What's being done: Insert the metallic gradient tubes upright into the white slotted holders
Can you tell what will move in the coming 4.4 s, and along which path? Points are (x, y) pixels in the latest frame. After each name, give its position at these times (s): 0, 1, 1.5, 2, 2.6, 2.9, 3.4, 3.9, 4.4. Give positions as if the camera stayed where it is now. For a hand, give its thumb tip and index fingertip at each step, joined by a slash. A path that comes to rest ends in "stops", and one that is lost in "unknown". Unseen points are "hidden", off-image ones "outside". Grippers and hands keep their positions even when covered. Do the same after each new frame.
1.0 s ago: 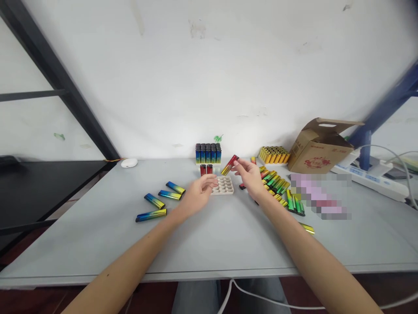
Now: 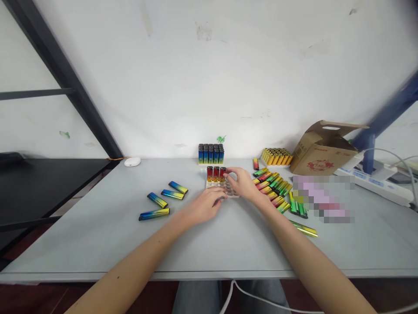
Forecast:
red-gold metallic tube: hidden (238, 173) (220, 185) (210, 184) (209, 187) (211, 188) (213, 187) (220, 187) (221, 185)
left hand: (221, 201)/(231, 200) (224, 196)/(228, 191) (229, 192)/(229, 188) (212, 173)/(218, 183) (210, 176)/(211, 186) (212, 176)/(213, 187) (211, 174)/(217, 186) (226, 183)/(229, 186) (228, 184)/(230, 185)
right hand: (226, 174)/(223, 171) (236, 173)/(237, 170) (222, 188)/(222, 181) (237, 163)/(225, 166) (235, 165)/(224, 167) (235, 165)/(224, 168) (235, 166)/(224, 168) (234, 164)/(223, 173) (225, 175)/(223, 179)

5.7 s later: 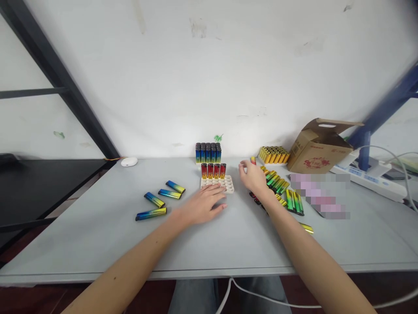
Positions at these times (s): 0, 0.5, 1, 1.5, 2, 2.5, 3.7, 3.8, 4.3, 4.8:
red-gold metallic tube: hidden hidden (237, 177) (229, 170) (214, 181) (205, 181) (204, 184) stops
left hand: (226, 206)/(228, 200) (223, 207)/(226, 201) (223, 204)/(225, 199) (222, 188)/(222, 182) (221, 189)/(220, 192) (205, 169)/(212, 179) (205, 176)/(205, 186) (205, 177)/(206, 186) (205, 177)/(207, 185) (204, 173)/(209, 183)
right hand: (240, 167)/(240, 164) (243, 174)/(240, 170) (240, 178)/(234, 171) (232, 167)/(230, 156) (223, 172)/(222, 172) (259, 157)/(238, 159) (252, 159)/(238, 162) stops

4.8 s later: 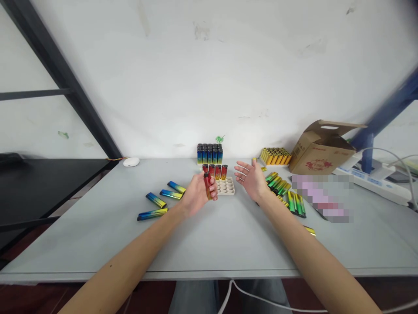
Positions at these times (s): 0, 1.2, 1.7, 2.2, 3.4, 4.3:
red-gold metallic tube: (208, 186) (221, 172) (233, 170) stops
red-gold metallic tube: (254, 161) (254, 161) (254, 161) (254, 161) (239, 175) (240, 166)
left hand: (206, 174)/(211, 184) (224, 185)/(223, 183) (218, 185)/(221, 187) (221, 191)/(224, 192) (219, 196)/(222, 196) (225, 193)/(226, 183)
right hand: (253, 160)/(239, 163) (230, 167)/(228, 167) (236, 165)/(237, 165) (237, 165)/(233, 165) (240, 177)/(242, 179) (242, 161)/(240, 156)

